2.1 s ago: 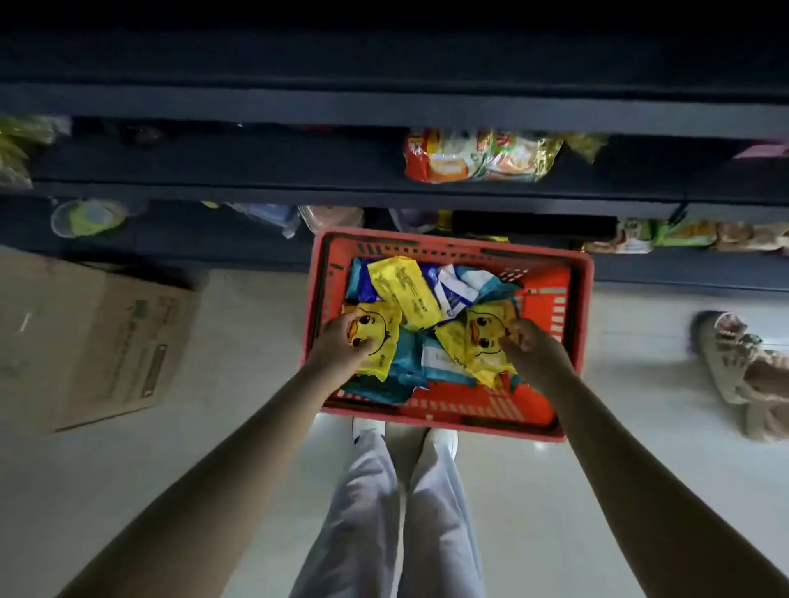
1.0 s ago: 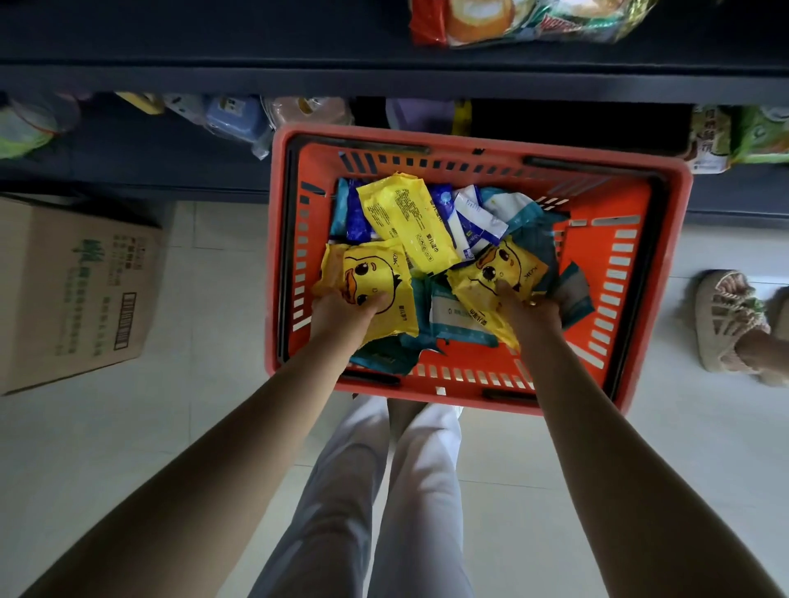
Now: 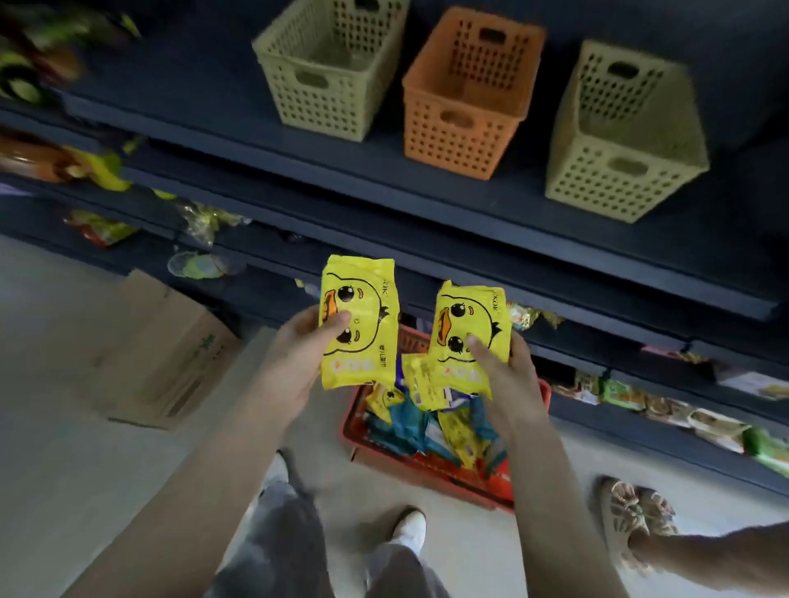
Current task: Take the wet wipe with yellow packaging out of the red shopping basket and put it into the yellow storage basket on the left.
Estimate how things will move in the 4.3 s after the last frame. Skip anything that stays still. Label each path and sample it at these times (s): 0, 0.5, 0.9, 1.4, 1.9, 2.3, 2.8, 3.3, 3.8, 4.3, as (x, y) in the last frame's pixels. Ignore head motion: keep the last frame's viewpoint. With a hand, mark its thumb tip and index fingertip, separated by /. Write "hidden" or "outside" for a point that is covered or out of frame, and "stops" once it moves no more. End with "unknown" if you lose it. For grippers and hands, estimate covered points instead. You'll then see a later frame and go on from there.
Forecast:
yellow duck wet wipe pack: (470, 335) (350, 159) (358, 24) (357, 36) (362, 58) (365, 70) (361, 67) (346, 53) stops
yellow duck wet wipe pack: (359, 321) (213, 144) (222, 14) outside outside (280, 6) (276, 11) (262, 6) (356, 6) (352, 96)
left hand: (352, 317)/(349, 309) (167, 119)/(173, 115) outside outside outside outside outside outside outside outside
right hand: (470, 338)/(482, 322) (325, 144)/(332, 142) outside outside (357, 13)/outside (349, 49)/(369, 37) (334, 49)/(340, 37) (333, 6)/(340, 15) outside (345, 47)/(360, 63)

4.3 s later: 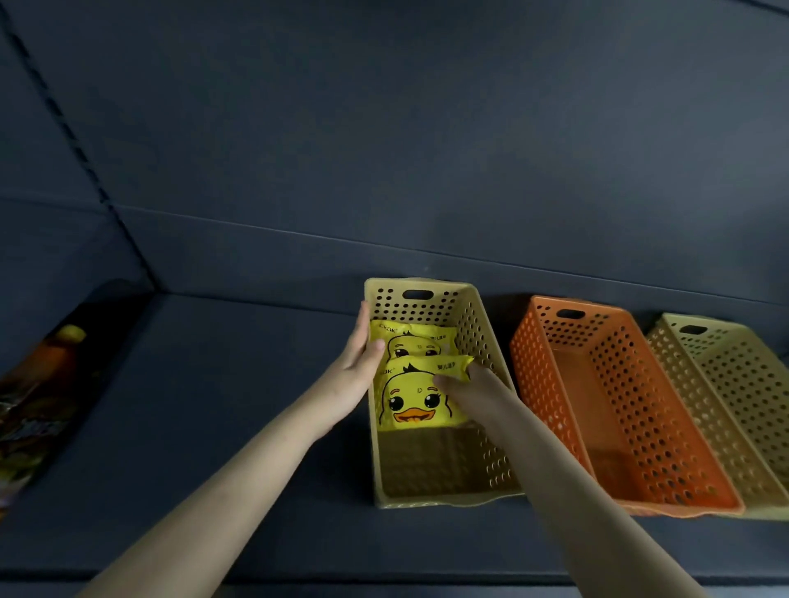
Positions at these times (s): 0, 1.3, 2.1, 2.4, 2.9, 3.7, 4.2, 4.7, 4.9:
left hand: (388, 332)/(369, 295) (384, 334)/(372, 296) (463, 526)/(487, 520) outside outside outside outside outside outside
right hand: (435, 373)/(442, 372) (408, 394)/(409, 342) (582, 536)/(572, 500) outside outside outside outside outside outside

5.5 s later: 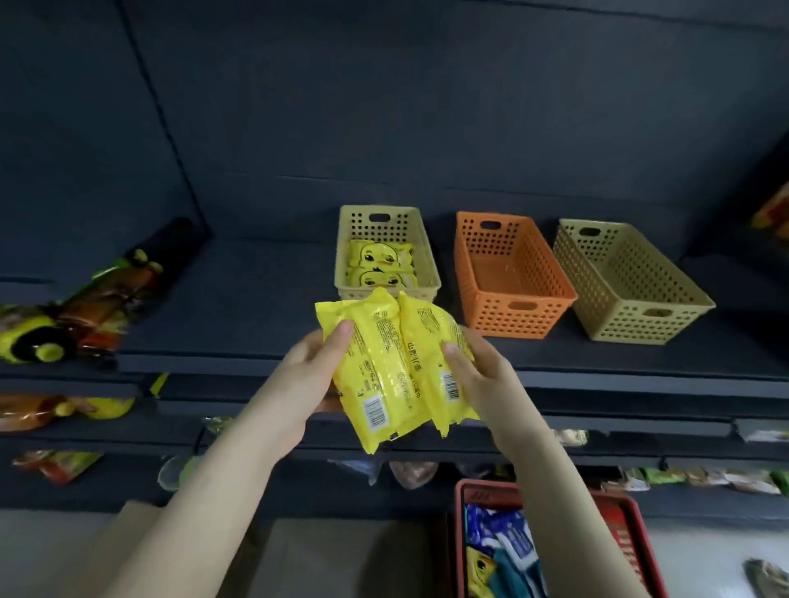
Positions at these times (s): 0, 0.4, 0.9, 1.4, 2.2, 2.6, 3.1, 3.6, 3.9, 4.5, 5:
yellow duck wet wipe pack: (438, 360) (394, 294) (400, 226) (390, 240) (379, 292) stops
yellow duck wet wipe pack: (371, 367) (302, 294) (322, 229) (294, 237) (308, 226) (314, 211) (359, 189) (364, 199) (396, 201) (366, 224) (366, 232)
left hand: (350, 321)/(364, 331) (279, 249)/(306, 270) (296, 193)/(313, 211) (277, 206)/(291, 228) (297, 201)/(312, 222) (287, 182)/(310, 206) (327, 174)/(343, 195) (354, 199)/(347, 183) (353, 196)/(344, 185) (346, 219)/(337, 201) (347, 223)/(341, 202)
right hand: (444, 339)/(437, 322) (423, 270)/(386, 271) (399, 211)/(398, 215) (383, 227)/(380, 232) (369, 282)/(366, 282) (364, 260)/(369, 266) (377, 207)/(380, 199) (390, 207)/(393, 218) (406, 197)/(435, 193) (378, 227)/(402, 206) (367, 250)/(377, 231)

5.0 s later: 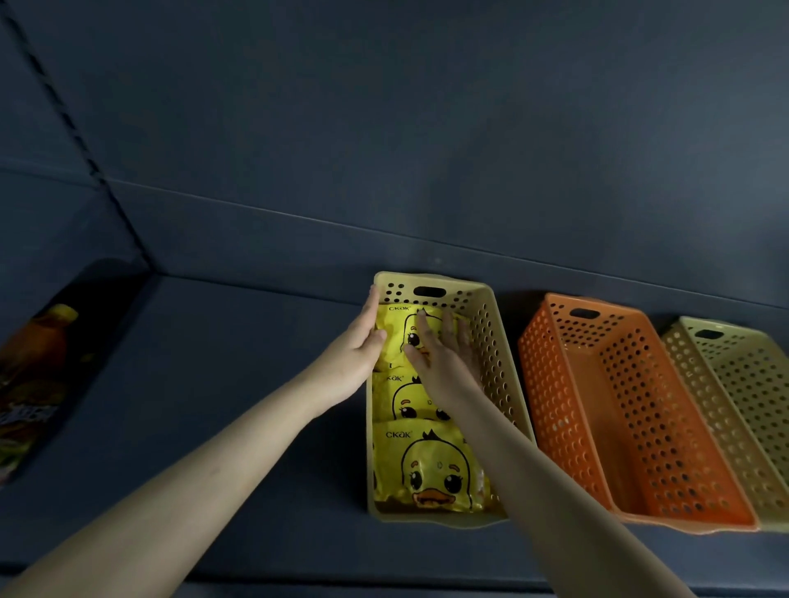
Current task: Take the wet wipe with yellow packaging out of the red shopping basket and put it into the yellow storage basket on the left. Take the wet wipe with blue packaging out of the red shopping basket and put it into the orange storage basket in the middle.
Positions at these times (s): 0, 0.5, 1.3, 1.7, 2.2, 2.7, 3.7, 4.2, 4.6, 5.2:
left hand: (390, 325)/(380, 279) (390, 323)/(378, 279) (390, 323)/(381, 278) (388, 325)/(377, 279) (395, 324)/(387, 278) (549, 394)/(563, 358) outside outside outside outside
right hand: (406, 343)/(421, 306) (405, 433)/(392, 401) (433, 470)/(412, 416) (427, 457)/(417, 406) (419, 448)/(406, 394) (650, 503)/(660, 436) outside outside outside outside

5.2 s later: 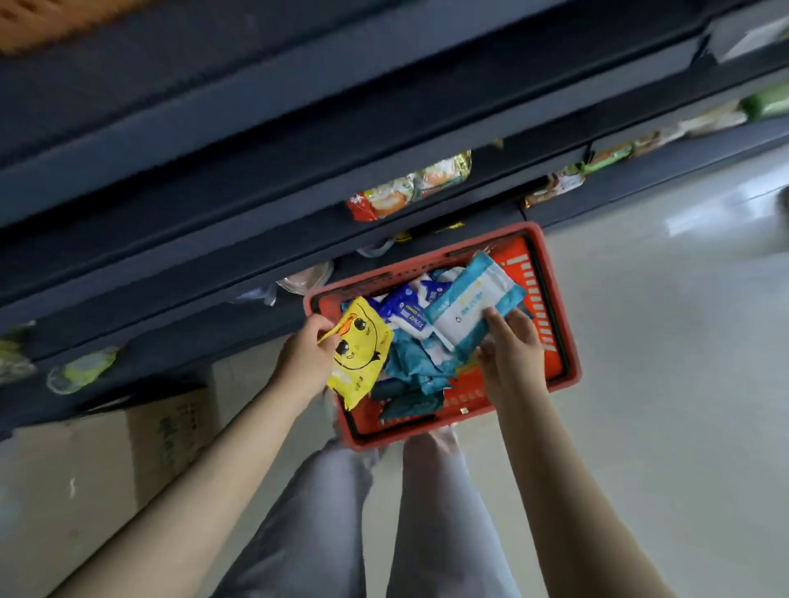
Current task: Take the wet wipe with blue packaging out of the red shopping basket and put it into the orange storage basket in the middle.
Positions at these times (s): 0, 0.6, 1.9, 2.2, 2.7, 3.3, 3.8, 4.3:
yellow duck wet wipe pack: (357, 351) hidden outside outside outside outside outside outside
light blue and white wet wipe pack: (473, 303) hidden outside outside outside outside outside outside

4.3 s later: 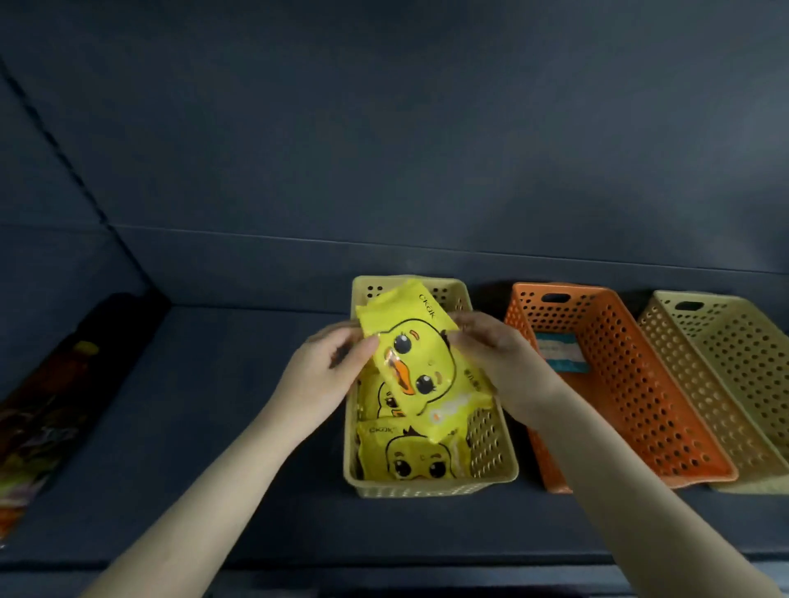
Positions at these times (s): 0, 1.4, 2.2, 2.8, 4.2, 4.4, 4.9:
yellow duck wet wipe pack: (423, 359) (418, 424) (409, 386) (402, 386) (409, 377) (409, 377) hidden
left hand: (372, 336)/(383, 331) (358, 344)/(359, 315) (358, 344)/(355, 316) (359, 343)/(353, 317) outside outside outside
right hand: (448, 336)/(438, 320) (405, 420)/(389, 372) (407, 396)/(393, 340) (400, 392)/(405, 344) outside outside outside

